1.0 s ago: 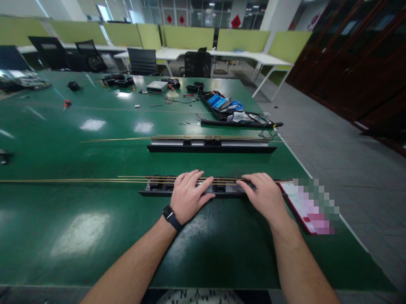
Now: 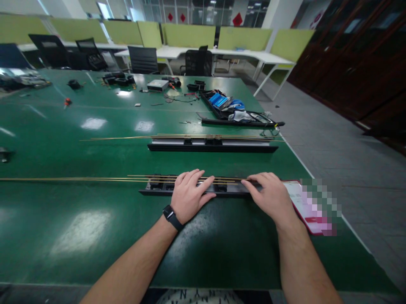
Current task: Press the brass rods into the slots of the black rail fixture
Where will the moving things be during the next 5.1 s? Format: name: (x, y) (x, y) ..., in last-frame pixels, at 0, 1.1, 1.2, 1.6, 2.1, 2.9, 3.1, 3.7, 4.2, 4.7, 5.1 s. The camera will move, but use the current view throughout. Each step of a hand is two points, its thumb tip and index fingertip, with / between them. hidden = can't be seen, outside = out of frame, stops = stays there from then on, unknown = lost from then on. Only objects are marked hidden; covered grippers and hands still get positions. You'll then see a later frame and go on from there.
thin brass rod: (241, 178) (248, 178) (249, 179) (252, 178) (255, 179) (259, 179) (261, 179) (264, 180) (267, 180) (269, 179) (271, 179)

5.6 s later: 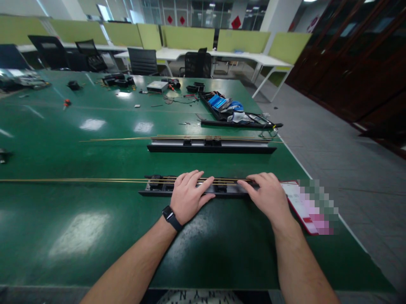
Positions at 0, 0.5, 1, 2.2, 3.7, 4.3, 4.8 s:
thin brass rod: (271, 181) (274, 181) (275, 181) (277, 181) (278, 182) (281, 181) (282, 182)

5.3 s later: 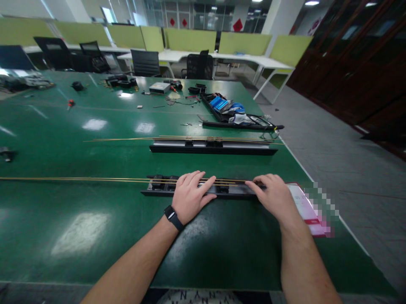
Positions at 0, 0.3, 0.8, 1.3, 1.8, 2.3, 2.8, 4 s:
thin brass rod: (285, 183) (286, 183) (288, 183) (290, 183) (293, 184) (298, 182) (302, 181) (308, 176)
right hand: (247, 182)/(253, 183) (246, 182)/(252, 183) (252, 181)/(258, 183) (246, 182)/(252, 180) (247, 181)/(251, 183) (253, 180)/(257, 184) (255, 180)/(260, 184) (279, 173)/(286, 181)

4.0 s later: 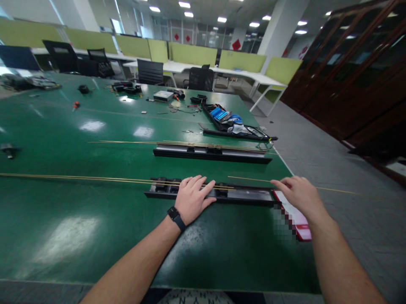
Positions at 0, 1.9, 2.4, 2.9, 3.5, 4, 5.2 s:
thin brass rod: (298, 185) (195, 161) (198, 161) stops
right hand: (272, 180)/(278, 187) (144, 165)/(146, 157) (204, 159)/(204, 154) (234, 183)/(233, 176) (233, 186)/(230, 183) (234, 185)/(231, 183) (224, 194)/(225, 181)

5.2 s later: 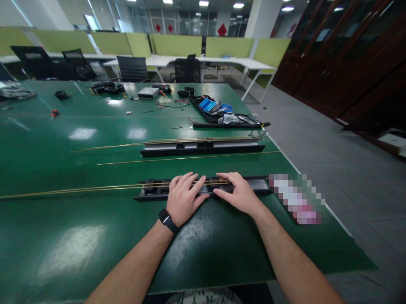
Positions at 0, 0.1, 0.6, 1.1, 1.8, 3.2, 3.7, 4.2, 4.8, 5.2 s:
thin brass rod: (114, 186) (114, 186) (112, 183) (113, 183) (113, 183) (122, 184) stops
right hand: (215, 189)/(216, 174) (214, 190)/(214, 174) (216, 187)/(215, 175) (219, 185)/(218, 173) (216, 187)/(217, 175) (229, 176)/(231, 184) (229, 176)/(231, 183) (229, 176)/(232, 182) stops

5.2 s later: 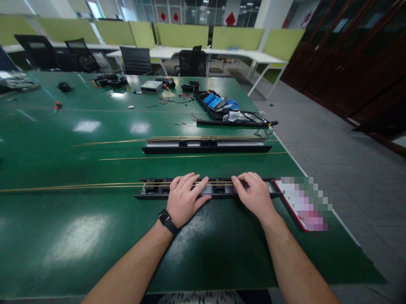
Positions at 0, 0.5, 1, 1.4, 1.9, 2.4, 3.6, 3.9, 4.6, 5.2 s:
thin brass rod: (121, 184) (123, 183) (123, 183) (127, 183) (128, 183) (134, 183) (137, 183) (142, 183) (140, 183) (147, 182)

